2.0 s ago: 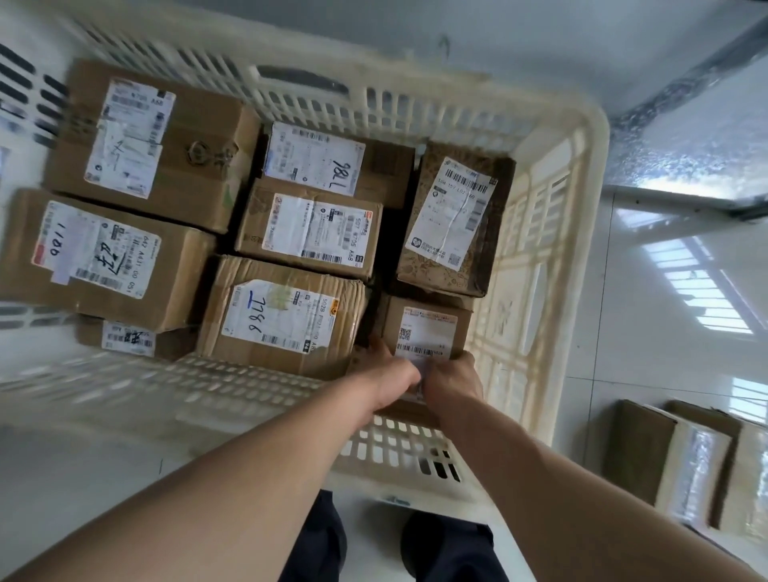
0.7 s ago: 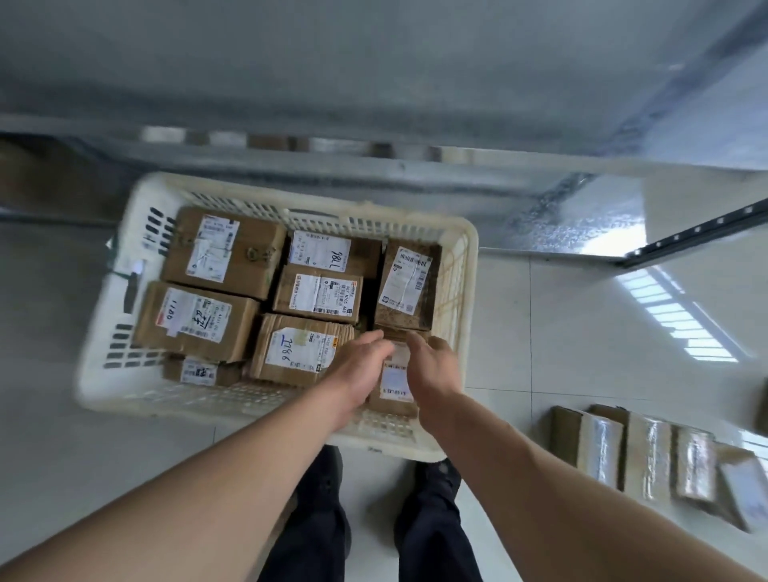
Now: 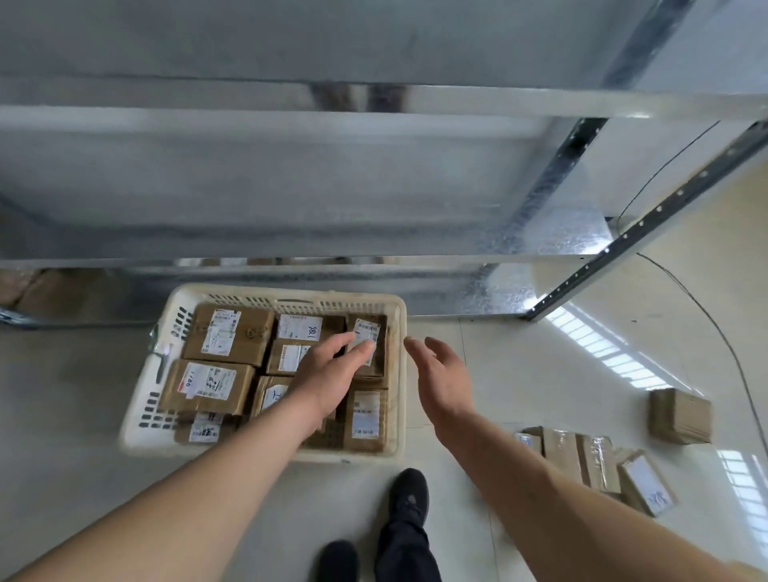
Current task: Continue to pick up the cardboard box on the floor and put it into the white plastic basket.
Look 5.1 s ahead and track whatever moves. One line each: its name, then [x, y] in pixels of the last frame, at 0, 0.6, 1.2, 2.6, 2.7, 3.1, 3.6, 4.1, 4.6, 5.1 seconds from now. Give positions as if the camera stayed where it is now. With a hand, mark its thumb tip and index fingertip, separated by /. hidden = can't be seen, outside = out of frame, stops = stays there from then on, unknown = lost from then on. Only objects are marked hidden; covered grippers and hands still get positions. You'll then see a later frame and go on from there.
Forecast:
long flat cardboard box with QR-code label: [560, 454] [560, 454] [560, 454] [560, 454] [560, 454] [562, 467] [634, 421] [701, 386] [674, 396] [460, 386]
left hand: [372, 337]/[360, 330] [520, 400]/[488, 364] outside/[725, 432] [612, 433]/[589, 416] [605, 438]/[581, 420] [594, 444]/[565, 427] [635, 383]/[621, 394] [713, 338]/[677, 367] [686, 353]/[670, 371] [428, 337]/[420, 349]
right hand: [409, 338]/[424, 338] [581, 417]/[605, 397] outside [613, 478]/[617, 490] [601, 478]/[604, 492] [594, 477]/[589, 489] [685, 439]/[659, 445] outside/[759, 412] [753, 388]/[724, 409] [521, 376]/[510, 405]

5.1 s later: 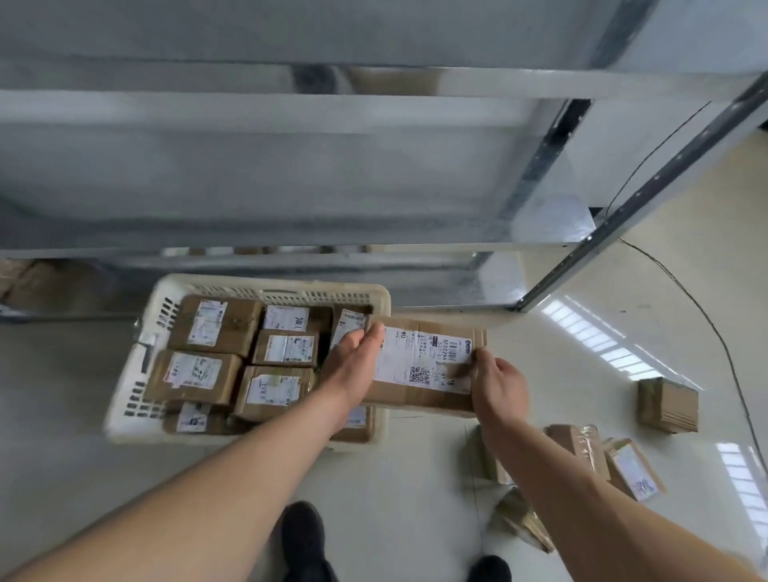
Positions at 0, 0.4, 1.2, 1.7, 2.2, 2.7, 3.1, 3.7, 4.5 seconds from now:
long flat cardboard box with QR-code label: [422, 365] [327, 374] [309, 383] [338, 404] [351, 403] stops
left hand: [383, 314]/[383, 329] [275, 332]/[279, 347] [289, 325]/[291, 348] [327, 358]/[315, 356] [339, 377]/[329, 379] [335, 375]/[329, 378] [332, 353]/[326, 354] [347, 330]/[332, 305] [594, 420]/[548, 336]
right hand: [482, 354]/[470, 381] [373, 350]/[363, 376] [325, 362]/[337, 387] [346, 395]/[350, 409] [348, 395]/[364, 402] [349, 395]/[357, 399] [343, 365]/[359, 370] [374, 334]/[412, 316] [665, 448]/[736, 423]

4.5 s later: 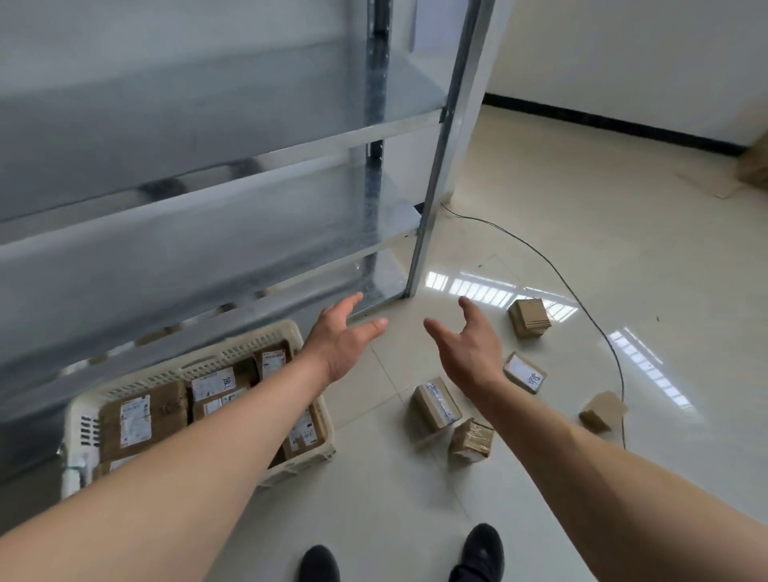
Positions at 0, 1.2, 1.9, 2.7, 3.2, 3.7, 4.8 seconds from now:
cardboard box with large handwritten characters on label: [523, 372] [523, 372] [523, 372] [523, 372] [526, 376] [549, 345] [618, 275]
left hand: [384, 315]/[361, 288] [686, 243]/[642, 223] [665, 223]/[628, 213] [552, 321]/[535, 317] [536, 349]/[516, 353] [555, 323]/[539, 330] [623, 265]/[617, 262]
right hand: [428, 315]/[463, 292] [744, 247]/[760, 236] [702, 236]/[704, 230] [569, 339]/[574, 339] [538, 372]/[541, 378] [562, 336]/[559, 345] [640, 244]/[638, 260]

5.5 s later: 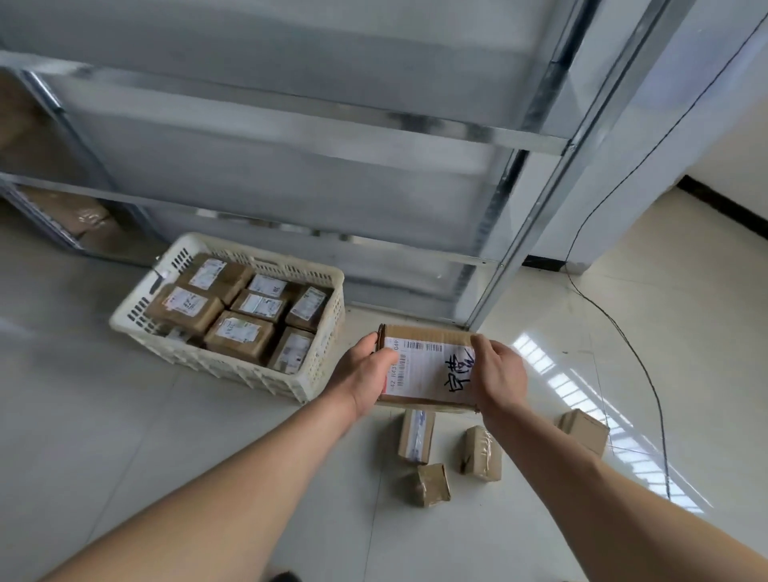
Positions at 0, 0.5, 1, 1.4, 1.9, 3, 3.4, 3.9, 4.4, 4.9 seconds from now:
cardboard box with large handwritten characters on label: [427, 367] [277, 328] [255, 266] [243, 245] [255, 260] [308, 284] stops
left hand: [393, 354]/[409, 353] [237, 311]/[261, 315] [223, 242]/[241, 253] [219, 226]/[228, 233] [240, 239]/[244, 239] [299, 282]/[311, 278] [295, 253]/[295, 254] [272, 185]/[271, 180] [238, 131]/[245, 113] [229, 132]/[272, 120]
right hand: [474, 338]/[460, 358] [328, 299]/[316, 321] [294, 249]/[285, 263] [277, 232]/[270, 243] [278, 255]/[280, 259] [300, 300]/[307, 301] [302, 262]/[322, 277] [285, 191]/[315, 185] [253, 126]/[305, 117] [271, 140]/[346, 124]

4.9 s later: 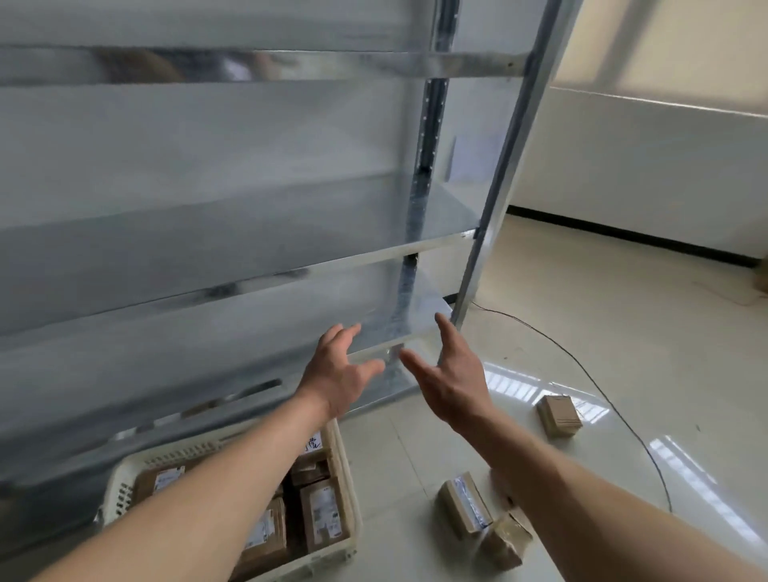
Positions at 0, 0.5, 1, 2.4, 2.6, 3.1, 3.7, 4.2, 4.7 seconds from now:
left hand: [384, 361]/[359, 324] [650, 381]/[581, 328] [756, 368]/[685, 323] outside/[728, 292] [742, 297]/[704, 279] [691, 296]/[659, 282] [647, 323]/[621, 314] [592, 377]/[572, 370] [568, 400]/[548, 396]
right hand: [401, 347]/[438, 307] [659, 369]/[690, 325] outside outside outside [722, 289]/[727, 278] [665, 318]/[664, 310] [602, 376]/[604, 370] [570, 400]/[574, 395]

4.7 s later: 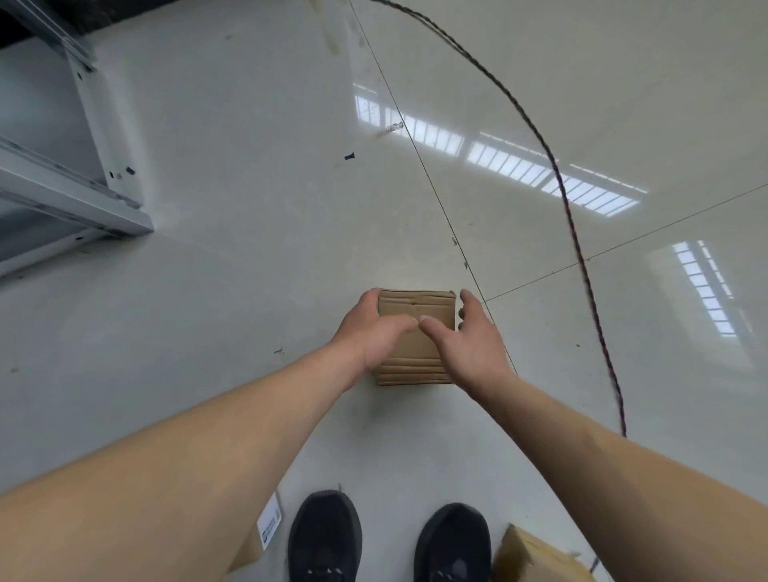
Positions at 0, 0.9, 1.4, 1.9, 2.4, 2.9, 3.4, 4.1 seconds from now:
cardboard box with ribbed creases: [415, 337] [407, 341] [389, 311] [86, 175] hidden hidden hidden hidden
left hand: [414, 317]/[379, 286] [369, 296]/[395, 321] [316, 239]/[352, 280] unknown
right hand: [421, 317]/[462, 287] [444, 324]/[422, 339] [437, 255]/[408, 297] unknown

